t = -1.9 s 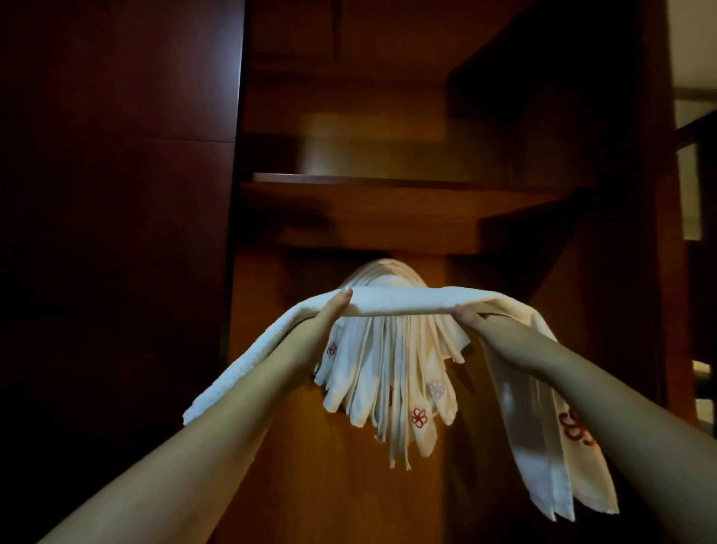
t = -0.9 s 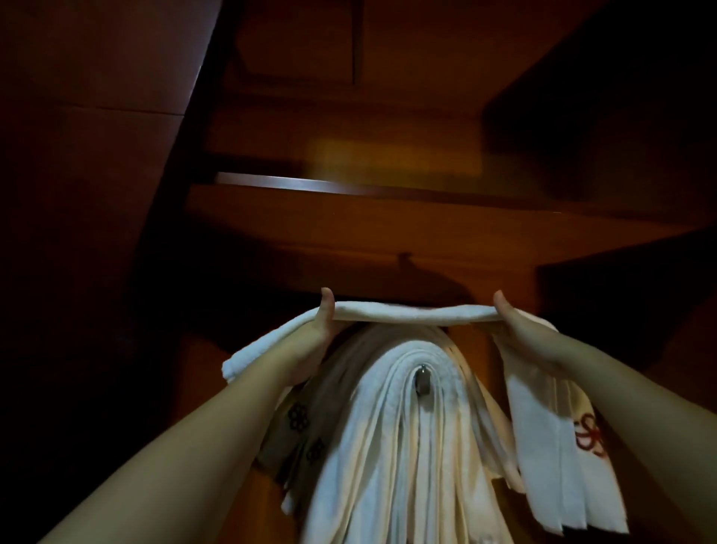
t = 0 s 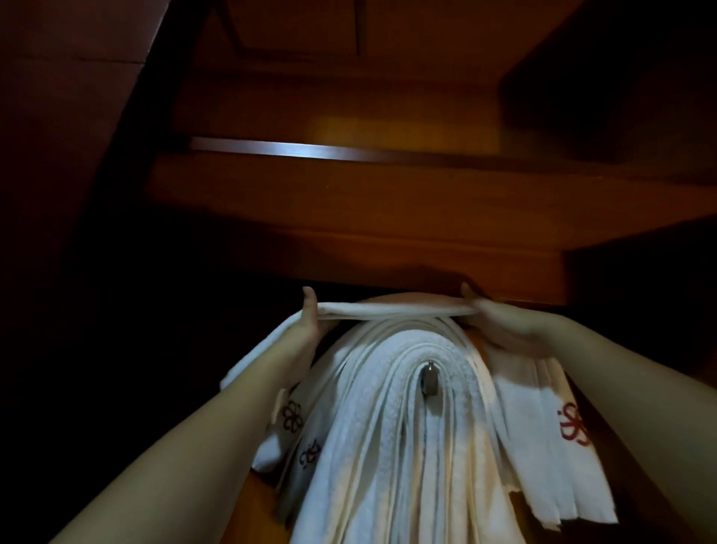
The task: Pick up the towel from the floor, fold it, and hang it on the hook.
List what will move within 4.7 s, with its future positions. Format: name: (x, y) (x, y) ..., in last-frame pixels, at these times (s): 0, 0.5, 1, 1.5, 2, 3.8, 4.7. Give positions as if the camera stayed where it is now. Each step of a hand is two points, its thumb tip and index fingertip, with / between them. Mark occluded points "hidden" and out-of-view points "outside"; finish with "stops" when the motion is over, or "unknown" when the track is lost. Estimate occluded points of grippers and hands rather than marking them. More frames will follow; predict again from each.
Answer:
white towel with red flower: (394, 308) (382, 301) (388, 302) (398, 306) (398, 304) (417, 302) hidden
left hand: (312, 285)/(346, 312) (290, 274)/(324, 302) (304, 276)/(333, 304) (293, 309)/(310, 318) (285, 342)/(322, 367) (249, 500)/(259, 503) unknown
right hand: (458, 291)/(448, 312) (454, 295)/(439, 310) (453, 299)/(436, 310) (499, 308)/(462, 324) (485, 313)/(456, 327) (585, 523)/(594, 523) unknown

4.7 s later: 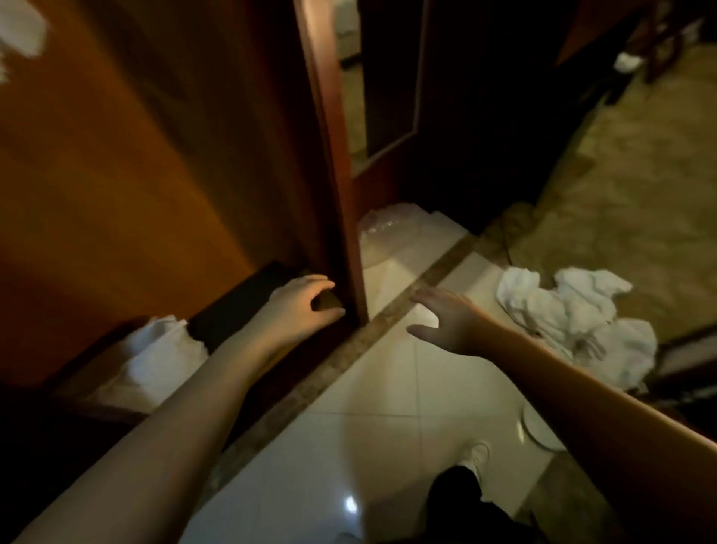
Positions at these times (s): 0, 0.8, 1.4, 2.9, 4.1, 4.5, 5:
white towel with red flower: (622, 353) (622, 353) (622, 353) (619, 334) (585, 187) (527, 191) (388, 251)
left hand: (344, 306)/(334, 278) (546, 290)/(536, 284) (564, 287)/(558, 288) (592, 316)/(597, 317) (586, 145)/(588, 154) (509, 122)/(513, 126) (283, 225)/(267, 225)
right hand: (405, 326)/(411, 299) (595, 333)/(599, 336) (609, 333)/(610, 344) (606, 340)/(612, 349) (647, 176)/(639, 189) (599, 143)/(593, 151) (441, 113)/(439, 124)

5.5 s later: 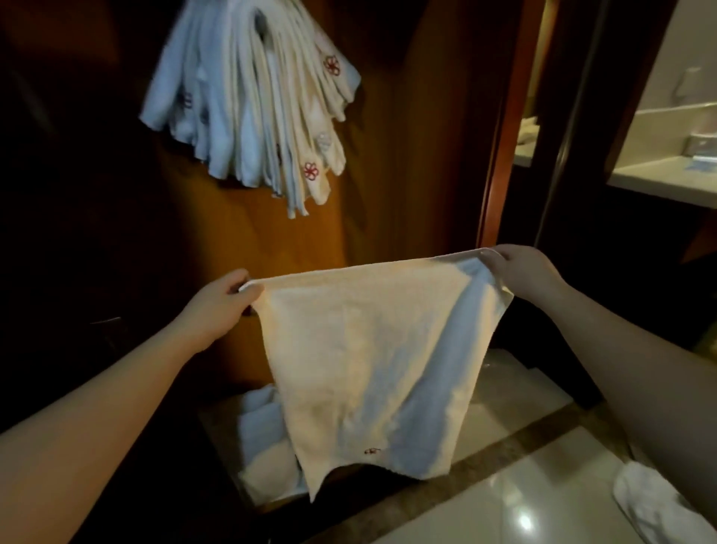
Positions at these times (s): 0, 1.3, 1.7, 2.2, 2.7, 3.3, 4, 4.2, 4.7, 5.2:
white towel with red flower: (375, 359) (243, 450) (250, 430) (247, 411) (247, 393) (276, 373) (313, 391) (308, 406) (294, 392) (311, 426)
left hand: (260, 282)/(259, 293) (195, 301)/(214, 306) (201, 293)/(229, 295) (216, 271)/(227, 269) (190, 249)/(199, 256) (183, 258)/(192, 259) (200, 271)/(209, 269) (205, 287)/(211, 284) (206, 322)/(228, 312) (236, 349)/(253, 350)
right hand: (484, 249)/(481, 257) (212, 309)/(210, 310) (216, 280)/(216, 286) (244, 301)/(251, 291) (322, 341)/(315, 335) (346, 263)/(356, 263) (360, 269)/(358, 252) (362, 304)/(347, 301) (337, 266)/(312, 273) (346, 324)/(337, 334)

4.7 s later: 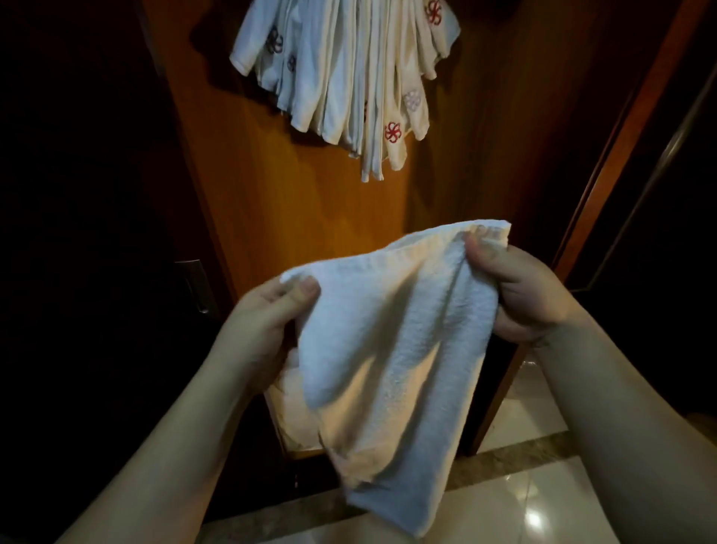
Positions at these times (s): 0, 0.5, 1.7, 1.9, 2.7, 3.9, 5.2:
white towel with red flower: (394, 365) (387, 399) (396, 420) (411, 412) (430, 385) (409, 366) (442, 194)
left hand: (314, 278)/(332, 270) (320, 309)/(335, 312) (405, 383)/(405, 369) (366, 314)/(389, 336) (429, 393)/(437, 354) (381, 228)/(373, 240) (397, 305)/(386, 294)
right hand: (457, 237)/(420, 241) (434, 301)/(419, 310) (401, 373)/(395, 369) (416, 320)/(399, 340) (472, 241)/(438, 250) (436, 380)/(404, 370) (487, 109)/(464, 116)

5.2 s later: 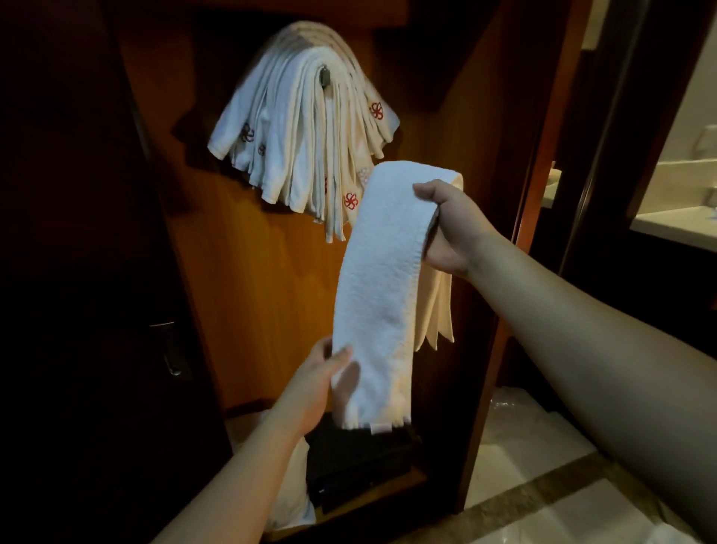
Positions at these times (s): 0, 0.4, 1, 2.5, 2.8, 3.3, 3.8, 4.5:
white towel with red flower: (387, 252) (361, 114) (312, 101) (310, 37) (325, 41) (321, 47) stops
left hand: (357, 347)/(349, 339) (352, 245)/(388, 242) (278, 134)/(311, 132) (267, 18)/(279, 54) (279, 33)/(297, 67) (284, 73)/(301, 93) (275, 105)/(293, 110) (300, 190)/(293, 198)
right hand: (410, 191)/(397, 194) (338, 127)/(335, 147) (361, 80)/(363, 123) (339, 17)/(332, 32) (364, 39)/(348, 66) (362, 82)/(354, 104) (376, 91)/(365, 115) (375, 193)/(374, 206)

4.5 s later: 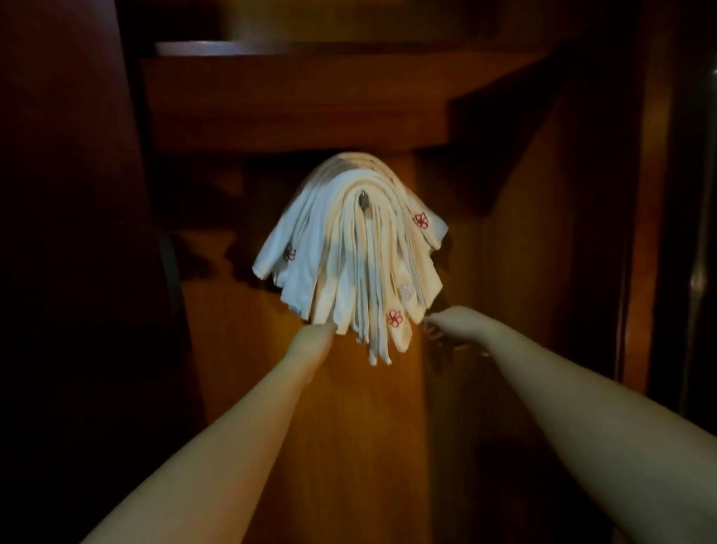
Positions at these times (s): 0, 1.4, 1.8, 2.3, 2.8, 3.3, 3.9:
left hand: (336, 322)/(329, 327) outside outside outside outside outside outside
right hand: (424, 320)/(424, 335) outside outside outside outside outside outside

